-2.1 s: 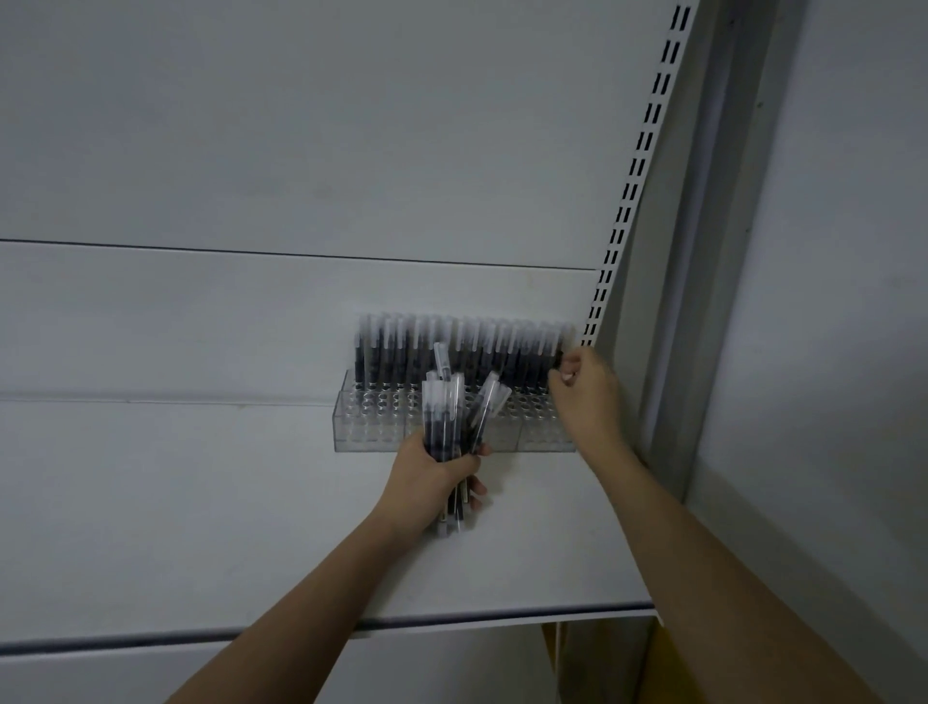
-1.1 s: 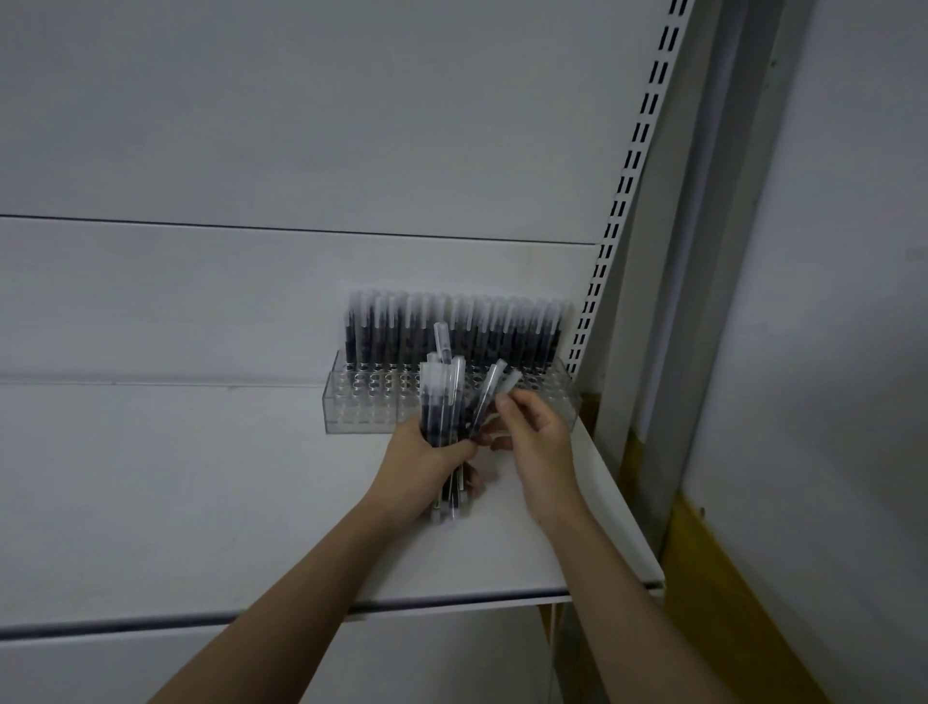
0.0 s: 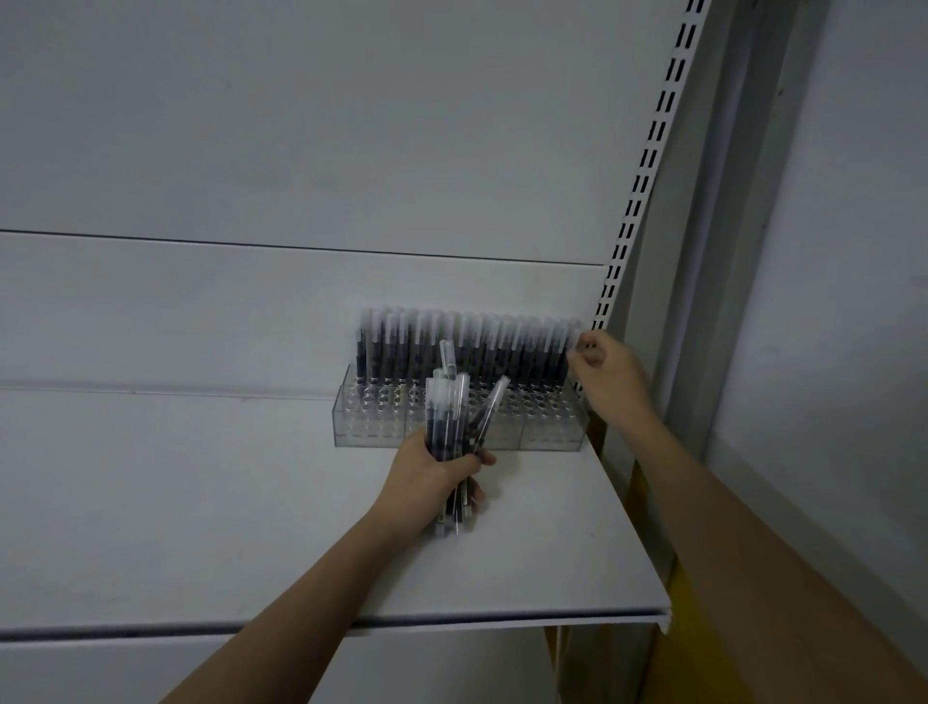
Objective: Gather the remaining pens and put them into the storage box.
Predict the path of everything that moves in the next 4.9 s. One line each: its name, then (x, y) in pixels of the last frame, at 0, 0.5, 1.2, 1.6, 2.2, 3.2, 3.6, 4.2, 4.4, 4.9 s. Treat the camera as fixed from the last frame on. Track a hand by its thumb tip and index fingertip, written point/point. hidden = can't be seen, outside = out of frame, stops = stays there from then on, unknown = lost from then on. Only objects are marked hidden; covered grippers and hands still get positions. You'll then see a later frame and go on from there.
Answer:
bunch of black pens with clear caps: (450, 434) (449, 434) (454, 438) (373, 393) (276, 363) (273, 357) (281, 366) (274, 361) (282, 367) (272, 363)
black pen with clear cap: hidden (489, 417) (499, 430) (430, 374) (351, 329) hidden hidden hidden hidden hidden
black pen with clear cap: hidden hidden hidden (409, 365) hidden (310, 340) (322, 352) (370, 327) (365, 339) (361, 352)
left hand: (472, 462)/(476, 457) (477, 465)/(476, 458) (483, 468)/(489, 455) (407, 417)/(417, 390) (307, 368)/(306, 362) (305, 364)/(309, 357) (316, 375)/(321, 369) (309, 371)/(312, 355) (316, 374)/(307, 349) (306, 363)/(310, 357)
right hand: (573, 349)/(570, 346) (536, 386)/(531, 381) (496, 433)/(503, 435) (430, 369)/(436, 360) (352, 307)/(367, 300) (351, 315)/(371, 314) (320, 341)/(333, 323) (382, 304)/(402, 288) (375, 314)/(390, 295) (364, 333)/(375, 318)

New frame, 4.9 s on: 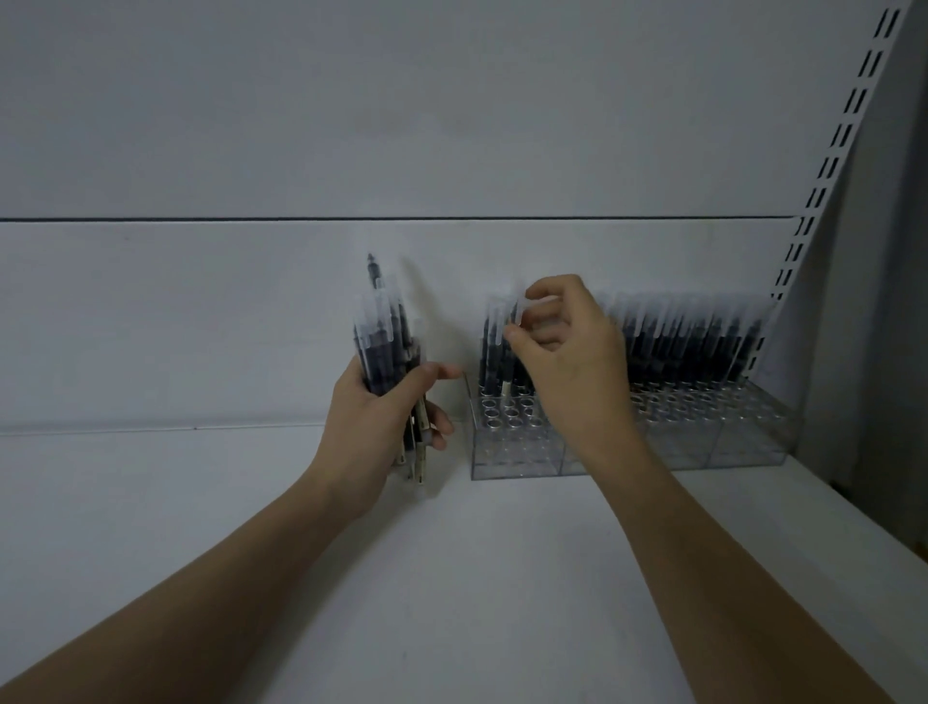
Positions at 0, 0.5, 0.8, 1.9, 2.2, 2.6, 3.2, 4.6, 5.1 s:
bunch of black pens with clear caps: (389, 370) (387, 371) (399, 375) (400, 372) (404, 373) (402, 372) (407, 377) (403, 374) (395, 371)
black pen with clear cap: hidden (429, 377) (445, 392) (541, 306) (549, 321) (533, 348) hidden hidden hidden
black pen with clear cap: hidden hidden hidden hidden hidden (431, 343) (449, 348) (560, 322) (557, 326)
left hand: (436, 366)/(434, 360) (430, 359)/(439, 353) (446, 368)/(450, 353) (450, 378)/(455, 363) (452, 377)/(456, 356) (445, 372)/(449, 359) (450, 371)/(464, 366) (448, 374)/(459, 361) (440, 369)/(436, 362)
right hand: (506, 322)/(524, 299) (511, 321)/(534, 312) (467, 320)/(482, 306) (548, 277)/(576, 257) (551, 291)/(571, 268) (524, 340)/(538, 326) (520, 291)/(524, 295) (569, 284)/(566, 277) (561, 297)/(559, 297)

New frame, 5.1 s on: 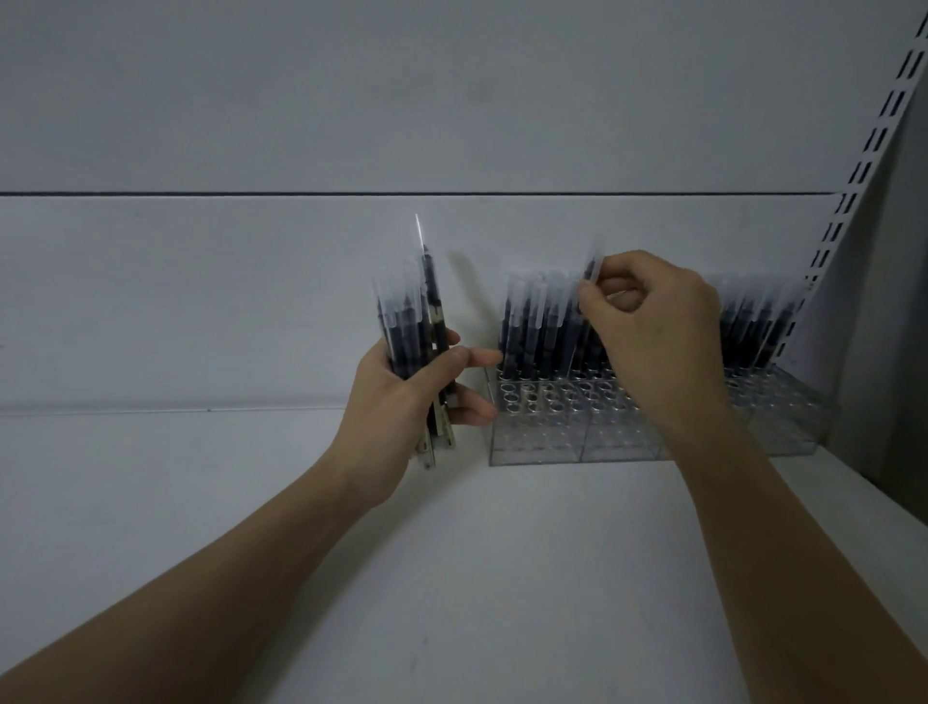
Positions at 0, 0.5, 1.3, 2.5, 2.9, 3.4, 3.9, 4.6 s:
bunch of black pens with clear caps: (413, 353) (452, 367) (532, 346) (513, 333) (519, 342) (547, 357) (494, 330) (428, 303)
black pen with clear cap: (581, 308) (568, 336) hidden hidden hidden hidden hidden hidden
black pen with clear cap: (435, 305) (496, 307) (589, 285) (587, 330) hidden hidden hidden hidden
black pen with clear cap: hidden hidden hidden (541, 323) (552, 333) (599, 318) (684, 265) (638, 300)
left hand: (460, 351)/(455, 344) (497, 363)/(514, 350) (577, 345)/(588, 320) (549, 315)/(567, 308) (554, 318)/(574, 318) (590, 346)/(607, 332) (534, 315)/(550, 312) (460, 286)/(462, 280)
right hand: (586, 278)/(584, 278) (558, 316)/(581, 311) (595, 265)/(578, 246) (577, 329)/(589, 314) (603, 284)/(622, 258) (605, 272)/(621, 230) (719, 218)/(764, 171) (643, 270)/(674, 218)

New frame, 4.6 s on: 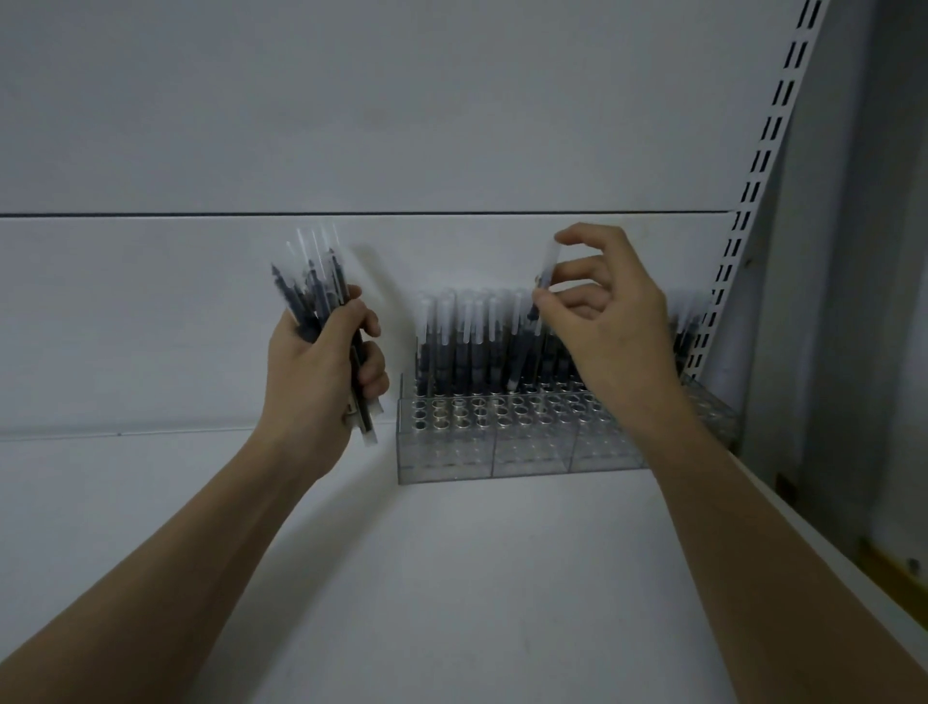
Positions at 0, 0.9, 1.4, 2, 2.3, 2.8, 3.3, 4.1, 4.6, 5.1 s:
bunch of black pens with clear caps: (325, 322) (541, 437) (446, 358) (438, 361) (428, 354) (430, 355) (452, 367) (487, 350) (489, 347) (416, 312)
black pen with clear cap: hidden hidden (474, 335) (523, 319) (593, 286) (546, 324) (540, 346) hidden hidden hidden
black pen with clear cap: hidden hidden hidden hidden hidden hidden hidden (515, 347) (530, 331) (615, 286)
left hand: (359, 305)/(361, 299) (571, 480)/(542, 482) (474, 360)/(481, 381) (468, 354)/(483, 340) (460, 349)/(471, 334) (462, 349)/(473, 334) (483, 361)/(491, 353) (518, 351)/(530, 340) (522, 347)/(538, 337) (450, 305)/(462, 293)
right hand: (537, 287)/(558, 237) (563, 260)/(553, 258) (497, 297)/(486, 301) (551, 260)/(552, 268) (608, 245)/(628, 254) (544, 293)/(565, 296) (532, 317)/(557, 337) (546, 272)/(537, 273) (540, 284)/(548, 259) (647, 246)/(667, 226)

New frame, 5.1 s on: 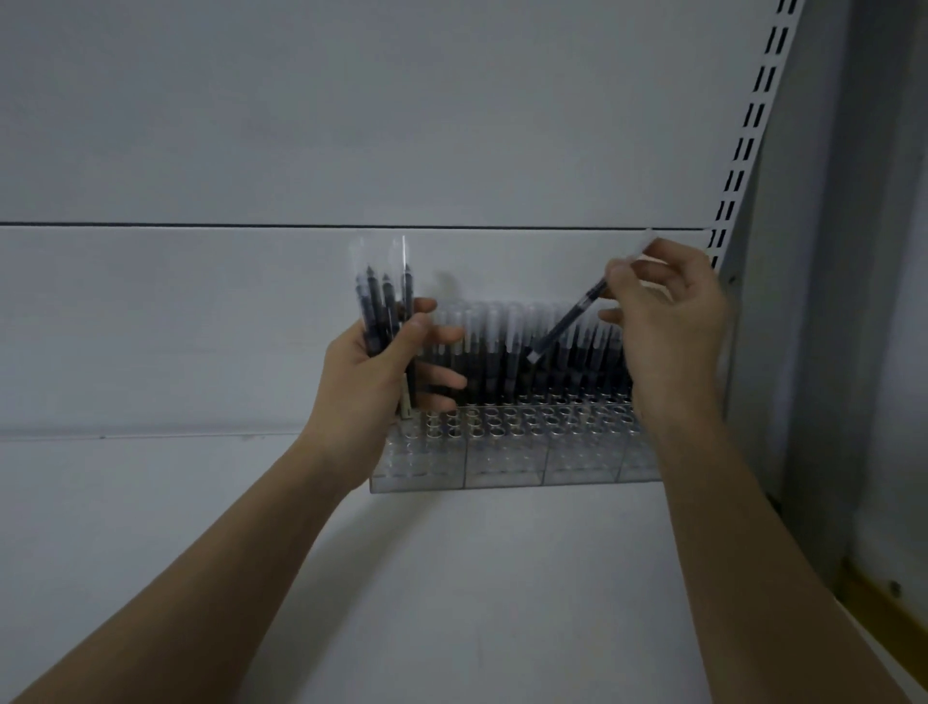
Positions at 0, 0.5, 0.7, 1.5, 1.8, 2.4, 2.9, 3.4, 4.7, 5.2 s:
bunch of black pens with clear caps: (389, 322) (396, 323) (399, 327) (466, 369) (469, 369) (457, 370) (480, 357) (458, 359) (478, 373) (476, 372)
black pen with clear cap: (587, 300) (545, 333) (529, 350) hidden hidden hidden hidden hidden hidden hidden
black pen with clear cap: hidden hidden hidden (490, 363) (496, 362) (500, 347) (616, 291) (571, 323) hidden hidden
left hand: (421, 316)/(435, 305) (424, 316)/(444, 303) (426, 316)/(446, 303) (498, 360)/(517, 365) (503, 366)/(525, 368) (489, 365)/(511, 360) (503, 367)/(530, 365) (475, 348)/(503, 349) (503, 366)/(519, 362) (517, 376)/(523, 363)
right hand: (616, 262)/(637, 242) (550, 291)/(568, 264) (521, 332)/(533, 311) (526, 286)/(517, 299) (505, 304)/(511, 289) (511, 324)/(500, 305) (642, 259)/(686, 220) (577, 293)/(598, 245) (533, 302)/(536, 280) (537, 302)/(539, 279)

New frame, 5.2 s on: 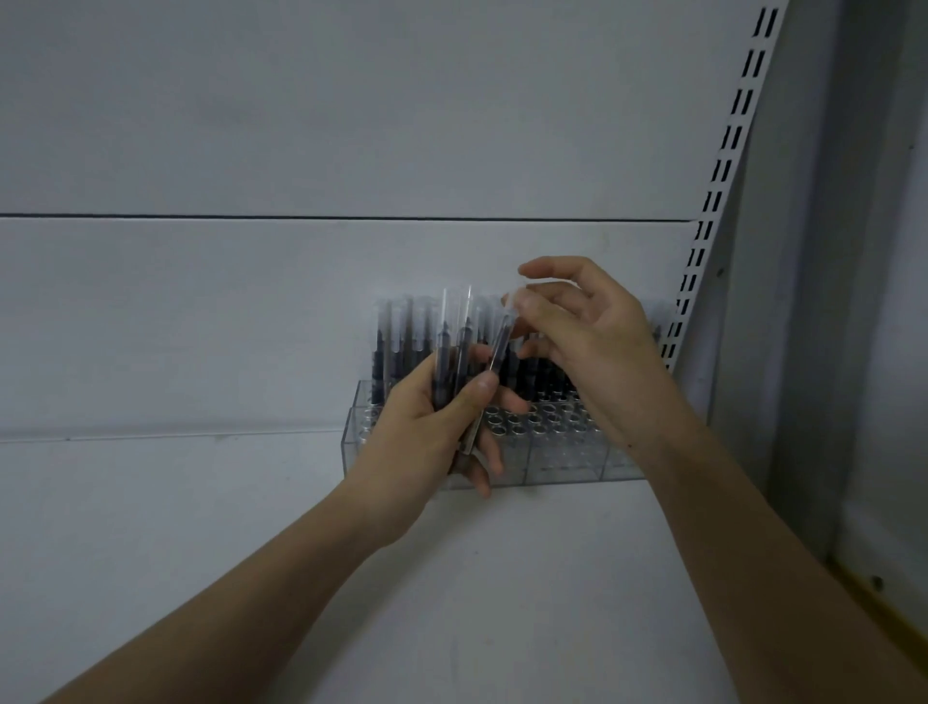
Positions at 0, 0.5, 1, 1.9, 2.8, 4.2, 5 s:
black pen with clear cap: (492, 370) (571, 303) (562, 333) hidden hidden hidden hidden
black pen with clear cap: hidden hidden (465, 355) (483, 357) (596, 315) hidden hidden
black pen with clear cap: hidden hidden hidden hidden (453, 374) (463, 390) (578, 318)
left hand: (494, 375)/(502, 361) (468, 364)/(492, 366) (468, 364)/(497, 363) (487, 369)/(495, 373) (459, 349)/(490, 378) (471, 360)/(498, 357) (508, 414)/(526, 398)
right hand: (516, 297)/(519, 273) (604, 249)/(625, 218) (566, 296)/(570, 267) (505, 306)/(510, 280) (626, 254)/(632, 228) (573, 284)/(567, 271) (602, 264)/(605, 231)

